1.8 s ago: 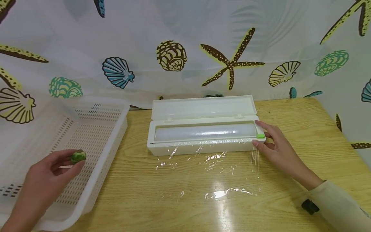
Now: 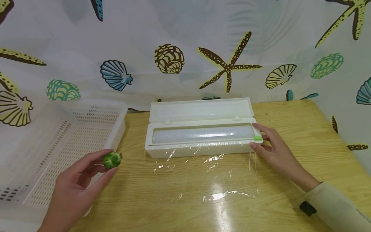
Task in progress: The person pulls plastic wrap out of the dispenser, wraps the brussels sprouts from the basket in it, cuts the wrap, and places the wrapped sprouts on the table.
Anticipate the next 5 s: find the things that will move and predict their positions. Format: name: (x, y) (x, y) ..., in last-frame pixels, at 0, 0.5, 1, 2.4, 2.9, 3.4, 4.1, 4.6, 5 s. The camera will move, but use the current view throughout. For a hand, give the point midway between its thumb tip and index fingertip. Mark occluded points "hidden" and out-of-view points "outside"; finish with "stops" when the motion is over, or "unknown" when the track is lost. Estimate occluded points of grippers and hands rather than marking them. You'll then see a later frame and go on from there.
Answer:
green brussels sprout: (112, 160) (135, 166) (150, 173) (197, 187) (203, 190) stops
left hand: (113, 157) (131, 164) (146, 170) (185, 182) (192, 185) (195, 187) (192, 187) (182, 190) (171, 193)
right hand: (236, 132) (236, 132) (236, 132) (236, 132) (236, 132) (236, 132) (236, 133) (247, 139) (248, 155)

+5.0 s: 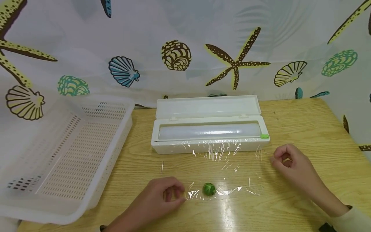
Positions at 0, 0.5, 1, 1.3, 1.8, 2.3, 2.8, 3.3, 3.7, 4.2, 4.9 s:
green brussels sprout: (209, 189) (209, 189) (209, 189) (209, 189) (209, 189) (209, 189) (209, 189) (209, 189) (209, 189) (209, 183) (208, 174)
left hand: (176, 188) (166, 190) (159, 188) (159, 189) (156, 188) (155, 188) (157, 189) (156, 189) (155, 186) (154, 183) (158, 175)
right hand: (254, 153) (241, 177) (238, 187) (237, 187) (239, 186) (241, 186) (240, 186) (242, 184) (242, 182) (242, 176) (238, 165)

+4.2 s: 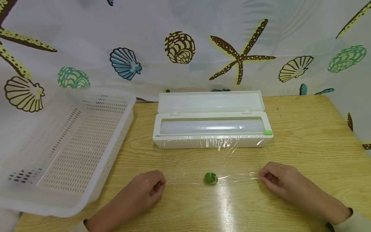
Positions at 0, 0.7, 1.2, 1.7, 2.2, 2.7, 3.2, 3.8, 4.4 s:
green brussels sprout: (211, 179) (210, 170) stops
left hand: (155, 179) (159, 170) (160, 167) (166, 167) (184, 168) (195, 166) (197, 165) stops
right hand: (244, 172) (240, 162) (238, 162) (234, 164) (216, 166) (207, 167) (201, 166) (200, 165) (198, 167)

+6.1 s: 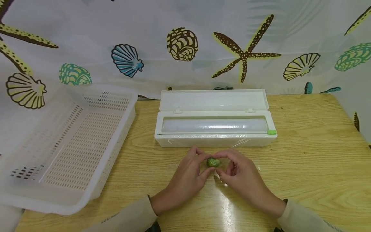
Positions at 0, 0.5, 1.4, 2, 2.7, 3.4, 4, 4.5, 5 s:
clear plastic wrap sheet: (214, 162) (214, 160) (214, 158) (216, 158) (203, 156) stops
left hand: (202, 159) (201, 155) (202, 154) (202, 156) (208, 148) (224, 141) (239, 135) (248, 133) (252, 130)
right hand: (202, 160) (200, 158) (202, 154) (217, 151) (248, 131) (246, 126) (245, 126) (244, 128) (246, 129)

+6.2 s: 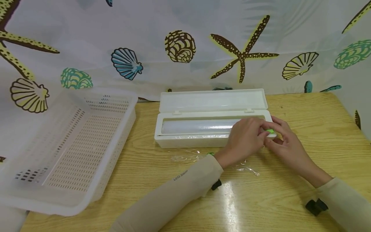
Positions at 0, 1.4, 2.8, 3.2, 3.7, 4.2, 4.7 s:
green slide cutter: (270, 131) (266, 131) (257, 131) (255, 131) (252, 131) (248, 132) (244, 132)
left hand: (250, 130) (245, 130) (239, 131) (237, 132) (234, 132) (231, 132) (227, 132)

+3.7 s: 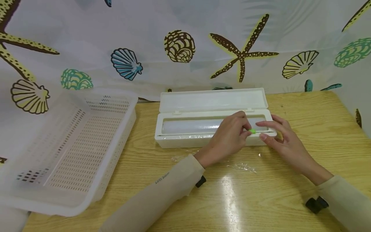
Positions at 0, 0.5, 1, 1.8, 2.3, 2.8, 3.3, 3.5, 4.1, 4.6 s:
green slide cutter: (252, 131) (248, 131) (244, 132) (236, 131) (234, 132) (228, 132) (224, 132) (222, 132) (219, 132) (216, 133)
left hand: (235, 131) (232, 131) (227, 131) (220, 132) (218, 132) (213, 132) (209, 133) (208, 133) (205, 133) (202, 133)

